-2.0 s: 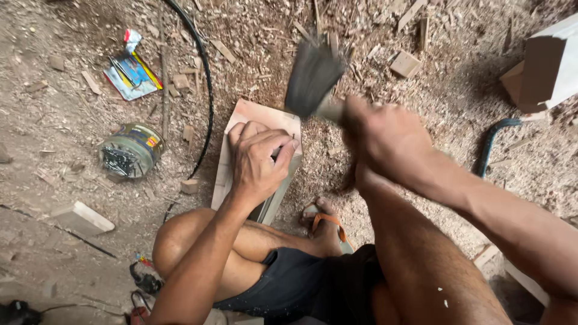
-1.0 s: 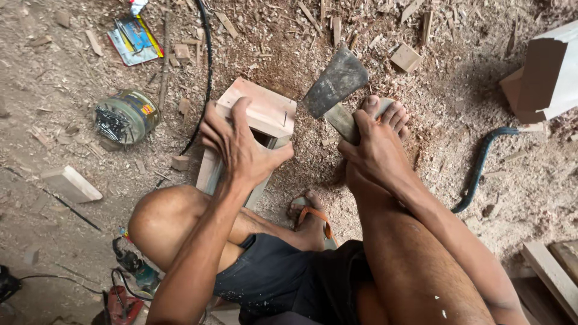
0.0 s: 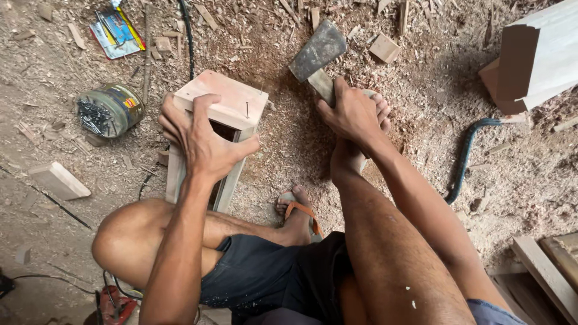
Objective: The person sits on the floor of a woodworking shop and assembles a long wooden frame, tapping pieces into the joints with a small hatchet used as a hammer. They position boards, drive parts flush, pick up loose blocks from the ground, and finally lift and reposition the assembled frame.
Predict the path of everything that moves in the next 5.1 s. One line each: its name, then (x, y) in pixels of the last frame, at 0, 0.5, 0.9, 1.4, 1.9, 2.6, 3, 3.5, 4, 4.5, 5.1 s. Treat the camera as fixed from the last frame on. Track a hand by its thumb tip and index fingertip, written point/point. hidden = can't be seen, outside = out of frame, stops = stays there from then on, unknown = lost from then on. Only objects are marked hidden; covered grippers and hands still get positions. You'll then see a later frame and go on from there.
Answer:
small hatchet with wooden handle: (321, 79) (319, 81) (321, 81) (325, 71) (326, 73) (312, 145) (301, 156) (293, 146) (301, 100) (293, 110) (296, 140)
long wooden frame: (210, 149) (212, 148) (209, 154) (203, 158) (203, 158) (201, 161) (200, 160) (200, 158) (199, 156) (197, 155) (194, 155)
left hand: (255, 136)/(216, 95) (255, 135)/(218, 94) (251, 148)/(213, 109) (249, 139)/(210, 101) (253, 140)/(212, 101) (258, 148)/(215, 98) (262, 146)/(216, 101) (257, 141)/(211, 101) (247, 146)/(216, 100) (249, 148)/(216, 102) (258, 138)/(216, 100)
right hand: (321, 102)/(339, 95) (317, 103)/(336, 101) (318, 104)/(337, 101) (321, 96)/(338, 95) (321, 96)/(338, 94) (319, 139)/(307, 130) (308, 151)/(296, 139) (316, 133)/(304, 129) (305, 118)/(310, 110) (302, 122)/(302, 105) (316, 122)/(293, 118)

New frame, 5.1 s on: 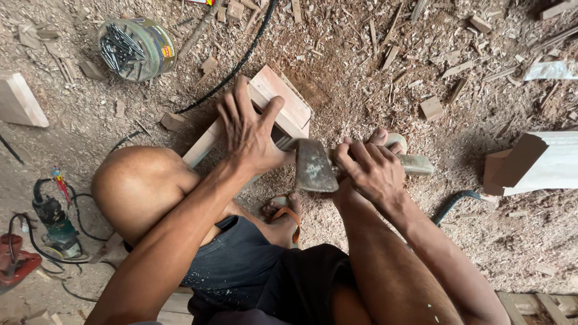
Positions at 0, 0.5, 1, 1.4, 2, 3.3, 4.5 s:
small hatchet with wooden handle: (336, 162) (334, 163) (334, 164) (362, 110) (361, 103) (431, 74) (359, 139)
left hand: (304, 149)/(280, 98) (304, 149)/(278, 102) (301, 151)/(279, 101) (288, 153)/(280, 104) (289, 154)/(281, 104) (283, 153)/(280, 106) (282, 159)/(276, 104)
right hand: (360, 154)/(344, 143) (356, 155)/(342, 147) (360, 156)/(343, 145) (359, 137)/(368, 130) (363, 112)/(365, 118) (401, 108)/(412, 98) (353, 163)/(359, 154)

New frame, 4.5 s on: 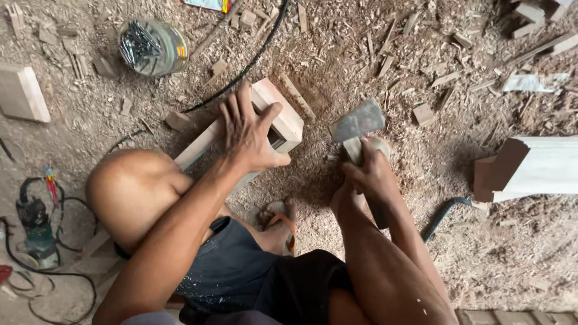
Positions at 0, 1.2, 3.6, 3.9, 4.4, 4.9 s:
small hatchet with wooden handle: (354, 144) (373, 139) (372, 142) (373, 142) (369, 141) (365, 144)
long wooden frame: (226, 150) (190, 177) (189, 179) (189, 179) (181, 192) (200, 196)
left hand: (281, 158)/(278, 105) (284, 172)/(294, 139) unknown
right hand: (348, 165)/(354, 159) (355, 150)/(357, 150) (355, 150)/(358, 151) (354, 149)/(358, 151) (353, 150)/(357, 149) (352, 158)/(366, 157)

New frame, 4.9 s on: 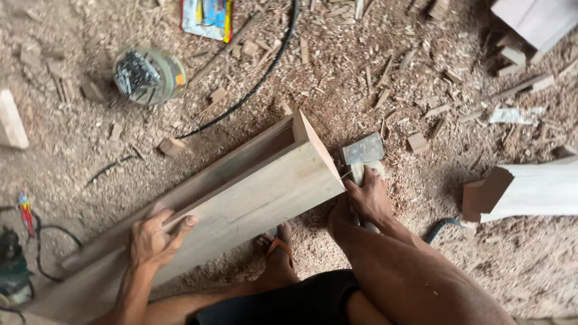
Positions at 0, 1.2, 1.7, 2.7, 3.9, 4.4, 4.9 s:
small hatchet with wooden handle: (359, 168) (361, 168) (370, 169) (379, 157) (366, 109) (366, 113) (393, 113)
long wooden frame: (194, 226) (190, 209) (191, 212) (201, 196) (208, 192) (225, 187) (221, 181)
thin metal nail: hidden hidden (301, 109) hidden (313, 107) stops
left hand: (192, 221)/(175, 218) (217, 174)/(217, 145) (299, 117)/(293, 104) (294, 181)/(261, 122) (297, 177)/(264, 122) (309, 176)/(267, 124) (303, 175)/(261, 125)
right hand: (346, 182)/(360, 179) (349, 178)/(356, 169) (354, 179)/(358, 174) (360, 168)/(369, 159) (358, 118)/(362, 126) (366, 121)/(355, 132) (383, 113)/(370, 123)

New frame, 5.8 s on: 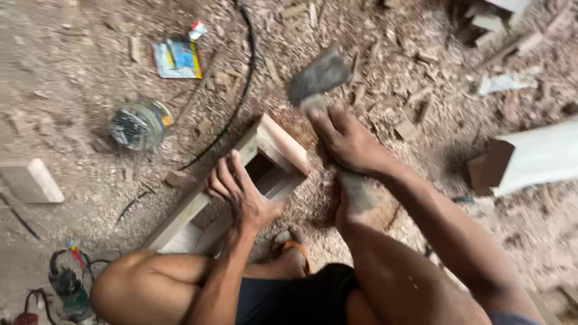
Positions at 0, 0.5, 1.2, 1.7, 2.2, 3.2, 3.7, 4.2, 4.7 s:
small hatchet with wooden handle: (316, 103) (297, 132) (294, 144) (301, 130) (295, 120) (301, 112) (303, 119) (305, 108) (325, 127)
long wooden frame: (212, 206) (200, 211) (162, 246) (171, 248) (165, 249) (222, 200) (250, 176) (215, 215) (178, 255)
left hand: (287, 188)/(232, 152) (281, 184)/(228, 151) (282, 193)/(235, 146) (283, 184)/(237, 142) (280, 185)/(237, 134) unknown
right hand: (311, 127)/(306, 133) (301, 145)/(298, 144) (292, 164)/(298, 163) (304, 139)/(312, 134) (294, 135)/(303, 124) (300, 105)/(304, 121) (290, 115)/(299, 128) (290, 115)/(295, 121) (322, 146)/(333, 144)

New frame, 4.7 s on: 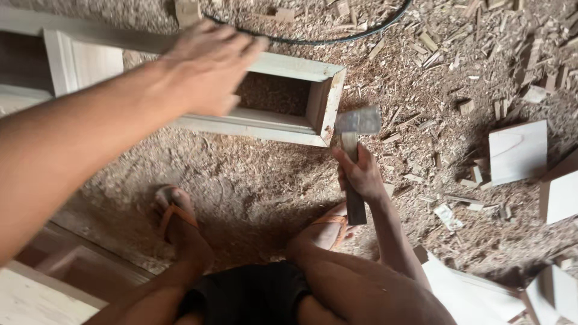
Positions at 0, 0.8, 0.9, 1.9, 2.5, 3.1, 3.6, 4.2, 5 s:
small hatchet with wooden handle: (351, 141) (346, 170) (346, 169) (342, 170) (348, 165) (429, 119) (397, 98) (371, 85) (379, 86)
long wooden frame: (144, 81) (135, 146) (135, 140) (146, 105) stops
thin metal nail: hidden hidden hidden hidden (333, 65) (347, 61) (344, 60) hidden hidden
left hand: (219, 93)/(257, 32) (160, 194)/(205, 125) (154, 189)/(202, 126) outside (330, 50)/(330, 54) (343, 58)/(342, 56) (340, 54)/(339, 51) (337, 57)/(339, 57) (342, 59)/(345, 55)
right hand: (336, 150)/(338, 159) (338, 194)/(331, 180) (342, 195)/(333, 180) (332, 187)/(343, 193) (336, 181)/(340, 188) (395, 129)/(432, 113) (375, 110)/(396, 102) (368, 110)/(383, 100) (369, 107)/(385, 104)

